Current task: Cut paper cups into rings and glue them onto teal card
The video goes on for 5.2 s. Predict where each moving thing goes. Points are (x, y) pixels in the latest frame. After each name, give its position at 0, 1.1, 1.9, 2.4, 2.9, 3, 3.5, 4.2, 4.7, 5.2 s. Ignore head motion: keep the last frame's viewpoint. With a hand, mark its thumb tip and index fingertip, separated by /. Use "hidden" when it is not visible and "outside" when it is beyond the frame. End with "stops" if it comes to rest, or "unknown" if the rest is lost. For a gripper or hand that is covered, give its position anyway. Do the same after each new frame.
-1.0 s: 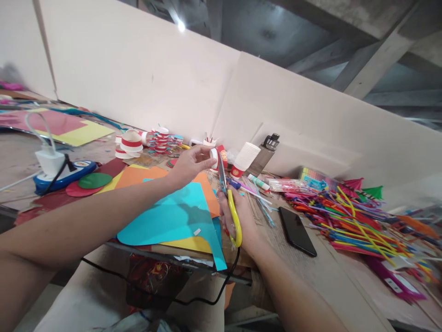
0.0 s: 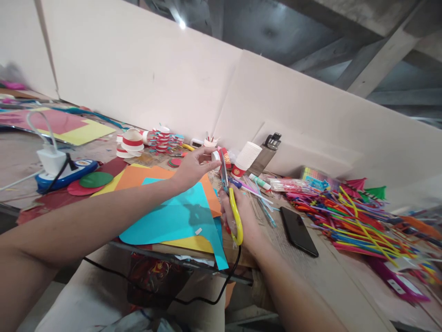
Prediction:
yellow-handled scissors: hidden (229, 191) (230, 190) (231, 191) (234, 190) (234, 190) (231, 189) (245, 183) (243, 182) (238, 184)
red paper cup ring: (222, 158) (220, 157) (222, 161) (222, 162) (204, 190) (204, 190) (204, 190) (220, 175) (234, 187) (233, 189)
white paper cup base: hidden hidden hidden hidden (208, 160) (202, 160) (191, 169) (188, 171) stops
left hand: (223, 161)/(221, 153) (218, 164)/(218, 150) (217, 170)/(216, 154) (219, 170)/(216, 155) (213, 169)/(211, 158) (207, 167)/(208, 160) (193, 172)/(195, 173) (217, 170)/(210, 174) (226, 176)/(219, 183) (225, 185)/(218, 184)

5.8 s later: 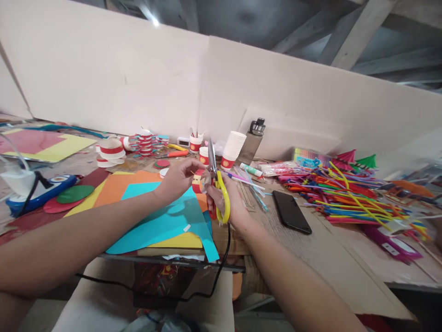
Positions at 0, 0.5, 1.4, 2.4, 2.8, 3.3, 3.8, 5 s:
yellow-handled scissors: (218, 179) (214, 180) (206, 185) stops
red paper cup ring: (199, 180) (184, 161) (178, 159) stops
left hand: (201, 177)/(204, 170) (195, 157)/(187, 153) (184, 156)/(178, 149) (185, 154)/(183, 154) (188, 151)/(182, 154) (190, 151)/(187, 156) (193, 158)/(186, 162) (192, 151)/(187, 158)
right hand: (201, 185)/(208, 179) (202, 181)/(206, 177) (200, 186)/(197, 179) (203, 186)/(198, 176) (203, 188)/(198, 178) (207, 187)/(201, 184) (209, 189)/(202, 183) (210, 189)/(204, 181)

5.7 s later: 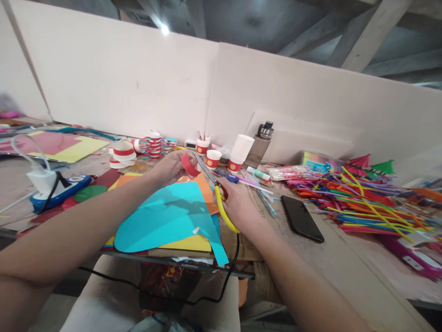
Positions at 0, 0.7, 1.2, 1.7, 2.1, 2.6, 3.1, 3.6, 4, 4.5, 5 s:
left hand: (202, 162)/(195, 167) (204, 157)/(197, 162) (201, 158)/(197, 164) (200, 160)/(196, 166) (199, 163)/(194, 169) (200, 156)/(196, 163) (201, 161)/(196, 166) (196, 150)/(191, 156) (205, 160)/(200, 163) (200, 158)/(196, 163) (199, 155)/(193, 160)

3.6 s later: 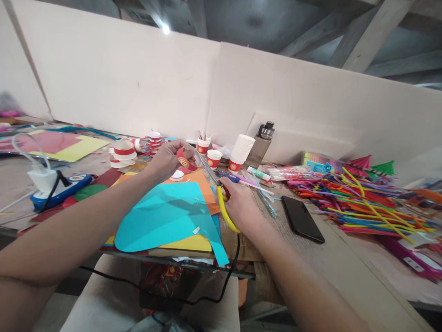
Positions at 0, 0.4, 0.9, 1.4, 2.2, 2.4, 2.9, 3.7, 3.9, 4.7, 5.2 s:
red paper cup ring: (185, 159) (187, 165) (186, 160) (186, 161) (188, 165) (187, 164) (186, 161) (186, 166) (188, 165) (190, 168) (191, 168)
left hand: (197, 150)/(192, 156) (206, 160)/(201, 163) (201, 158)/(196, 163) (200, 155)/(193, 160) (200, 161)/(195, 167) (202, 160)/(196, 168) (199, 158)/(195, 164) (200, 164)/(196, 170) (199, 161)/(195, 163) (204, 165)/(196, 164) (203, 162)/(194, 162)

